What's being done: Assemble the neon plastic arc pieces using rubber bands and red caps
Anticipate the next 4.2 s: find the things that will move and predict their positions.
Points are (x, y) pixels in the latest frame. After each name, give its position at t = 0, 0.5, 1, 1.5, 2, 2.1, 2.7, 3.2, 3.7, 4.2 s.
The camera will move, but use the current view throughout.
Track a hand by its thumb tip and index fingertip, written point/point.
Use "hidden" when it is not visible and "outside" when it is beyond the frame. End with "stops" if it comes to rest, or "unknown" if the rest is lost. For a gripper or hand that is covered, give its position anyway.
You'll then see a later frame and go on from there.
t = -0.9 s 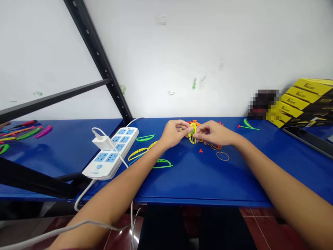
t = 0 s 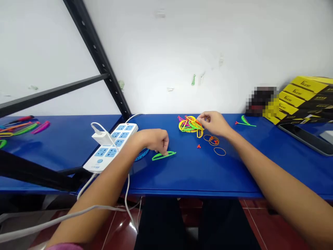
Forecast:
green plastic arc: (163, 156) (183, 134) (185, 131) (185, 131) (184, 130) (184, 131) (185, 131) (185, 131) (189, 130) (186, 128)
small red cap: (199, 147) (196, 145) (193, 122) (193, 125) (193, 124) (193, 125) (193, 125) (192, 126) (196, 124) hidden
left hand: (164, 155)/(164, 153) (186, 134)/(184, 130) (187, 132)/(185, 131) (187, 131)/(185, 131) (187, 130)/(184, 131) (186, 130)/(184, 130) (186, 131)/(184, 132) (186, 131)/(185, 131) (190, 130)/(188, 129) (186, 129)/(184, 129)
right hand: (197, 120)/(198, 123) (197, 148)/(200, 148) (192, 124)/(193, 126) (191, 124)/(192, 128) (191, 125)/(194, 130) (191, 125)/(193, 130) (191, 125)/(193, 130) (191, 126)/(193, 130) (196, 123)/(197, 128) (205, 136)/(210, 137)

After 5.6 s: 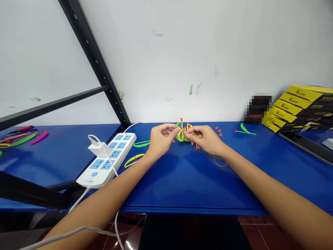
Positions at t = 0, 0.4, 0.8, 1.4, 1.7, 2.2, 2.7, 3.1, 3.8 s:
green plastic arc: (181, 132) (179, 129) (182, 133) (188, 127) (191, 132) (192, 133) hidden hidden hidden
green plastic arc: (142, 144) (142, 144) (142, 144) (144, 144) (144, 143) (153, 136) (180, 136) (181, 143) (176, 139)
small red cap: (181, 119) (177, 116) (180, 120) (187, 113) (189, 124) hidden hidden hidden hidden
small red cap: hidden hidden hidden hidden hidden (196, 148) (196, 148) (196, 148) (182, 149)
left hand: (182, 129)/(178, 129) (182, 127)/(178, 128) (186, 131)/(180, 131) (169, 130)/(165, 128) (148, 144)/(147, 141) (156, 135)/(154, 134) (180, 128)/(182, 134) (187, 131)/(186, 145) (181, 129)/(179, 135)
right hand: (182, 136)/(184, 139) (179, 140)/(182, 140) (182, 135)/(185, 141) (189, 131)/(191, 135) (196, 130)/(195, 131) (210, 129)/(213, 132) (202, 149)/(206, 148) (195, 149)/(200, 149) (184, 150)/(184, 151)

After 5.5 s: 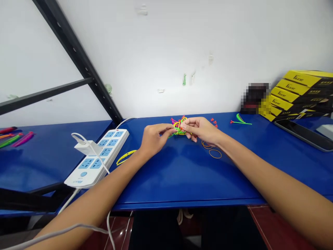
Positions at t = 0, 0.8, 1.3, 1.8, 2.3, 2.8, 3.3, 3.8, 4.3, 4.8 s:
green plastic arc: (175, 132) (175, 134) (175, 137) (175, 138) (177, 136) (176, 134) (175, 128) (172, 126) (174, 128) (177, 122)
small red cap: (181, 126) hidden hidden hidden (184, 125) (179, 123) (173, 115) (168, 112) (171, 114) (176, 109)
tan rubber band: hidden (207, 143) (206, 144) (200, 132) (184, 128) (180, 131) (177, 129) (174, 128) hidden hidden
left hand: (176, 129)/(176, 131) (178, 131)/(173, 130) (180, 133)/(173, 132) (181, 134)/(175, 132) (180, 135)/(177, 132) (177, 130)/(178, 126) (177, 123)/(172, 125) (175, 120)/(170, 124) (176, 121)/(171, 125) (171, 124)/(165, 124)
right hand: (178, 128)/(181, 131) (205, 143)/(209, 141) (207, 144)/(207, 142) (198, 132)/(200, 132) (181, 129)/(184, 130) (180, 134)/(183, 135) (177, 140)/(181, 142) (174, 137)/(178, 141) (173, 136)/(178, 141) (179, 128)/(184, 136)

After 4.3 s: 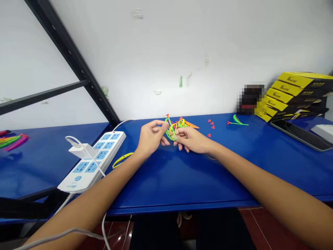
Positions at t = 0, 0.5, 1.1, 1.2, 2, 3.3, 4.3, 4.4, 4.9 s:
green plastic arc: (171, 130) (174, 123) (183, 127) (183, 127) hidden hidden hidden hidden hidden
yellow plastic arc: hidden hidden (146, 146) (147, 145) (175, 134) (171, 127) (174, 130) stops
small red cap: (168, 115) (173, 111) hidden hidden hidden hidden hidden hidden hidden
small red cap: (202, 145) (202, 145) (202, 145) (202, 145) (188, 127) hidden hidden hidden hidden
tan rubber band: (212, 156) (212, 156) (212, 156) (212, 156) (212, 156) (212, 156) (212, 156) (212, 156) (211, 163)
left hand: (173, 123)/(168, 127) (168, 126)/(162, 125) (146, 147)/(143, 148) (147, 145)/(144, 146) (176, 134)/(174, 135) (169, 128)/(169, 127) (175, 135)/(174, 136) stops
right hand: (170, 137)/(175, 143) (176, 130)/(181, 137) (194, 118)/(196, 123) (196, 119)/(198, 123) (185, 130)/(187, 130) (212, 154)/(214, 149) (208, 159)/(205, 159) (207, 159)/(203, 157) (210, 161)/(208, 160)

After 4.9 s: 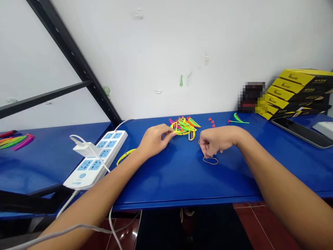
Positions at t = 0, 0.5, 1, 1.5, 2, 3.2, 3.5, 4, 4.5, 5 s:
yellow plastic arc: (174, 129) (175, 130) (175, 132) (175, 133) (174, 133) (172, 128) (173, 127) (172, 126) (168, 124) (169, 127)
small red cap: hidden hidden hidden hidden (180, 126) (178, 122) (177, 121) (173, 116) (162, 111) (164, 114)
tan rubber band: (210, 160) (206, 164) (185, 133) (179, 128) (177, 128) (175, 124) (175, 123) (173, 124) (167, 124) (167, 128)
left hand: (176, 134)/(175, 135) (176, 134)/(175, 135) (176, 134)/(177, 133) (176, 133)/(176, 132) (174, 131)/(177, 123) (171, 127)/(170, 124) (172, 128)/(171, 123) (170, 124)/(168, 121) (168, 121)/(163, 120) (169, 122)/(165, 121)
right hand: (210, 159)/(209, 159) (204, 164)/(204, 161) (181, 134)/(186, 134) (180, 126)/(182, 128) (178, 130)/(180, 130) (176, 125)/(178, 128) (178, 117)/(181, 121) (175, 127)/(178, 129) (171, 138)/(174, 137) (171, 135)/(174, 135)

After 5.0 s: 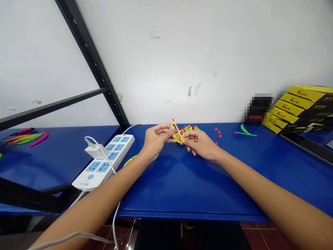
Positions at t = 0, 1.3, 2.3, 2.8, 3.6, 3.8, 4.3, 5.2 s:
yellow plastic arc: (177, 133) (189, 132) hidden hidden hidden hidden hidden hidden
yellow plastic arc: (130, 160) (140, 158) (195, 148) stops
left hand: (179, 129)/(173, 128) (145, 156)/(139, 156) (200, 143)/(193, 145) (200, 144)/(195, 145) (201, 142)/(195, 144) (201, 141)/(195, 144) (197, 142)/(193, 140) (196, 143)/(193, 144)
right hand: (179, 141)/(181, 141) (204, 124)/(201, 126) (203, 126)/(200, 126) (194, 133)/(196, 131) (195, 135)/(197, 132) (194, 135)/(196, 133) (204, 146)/(210, 147) (205, 145)/(205, 146)

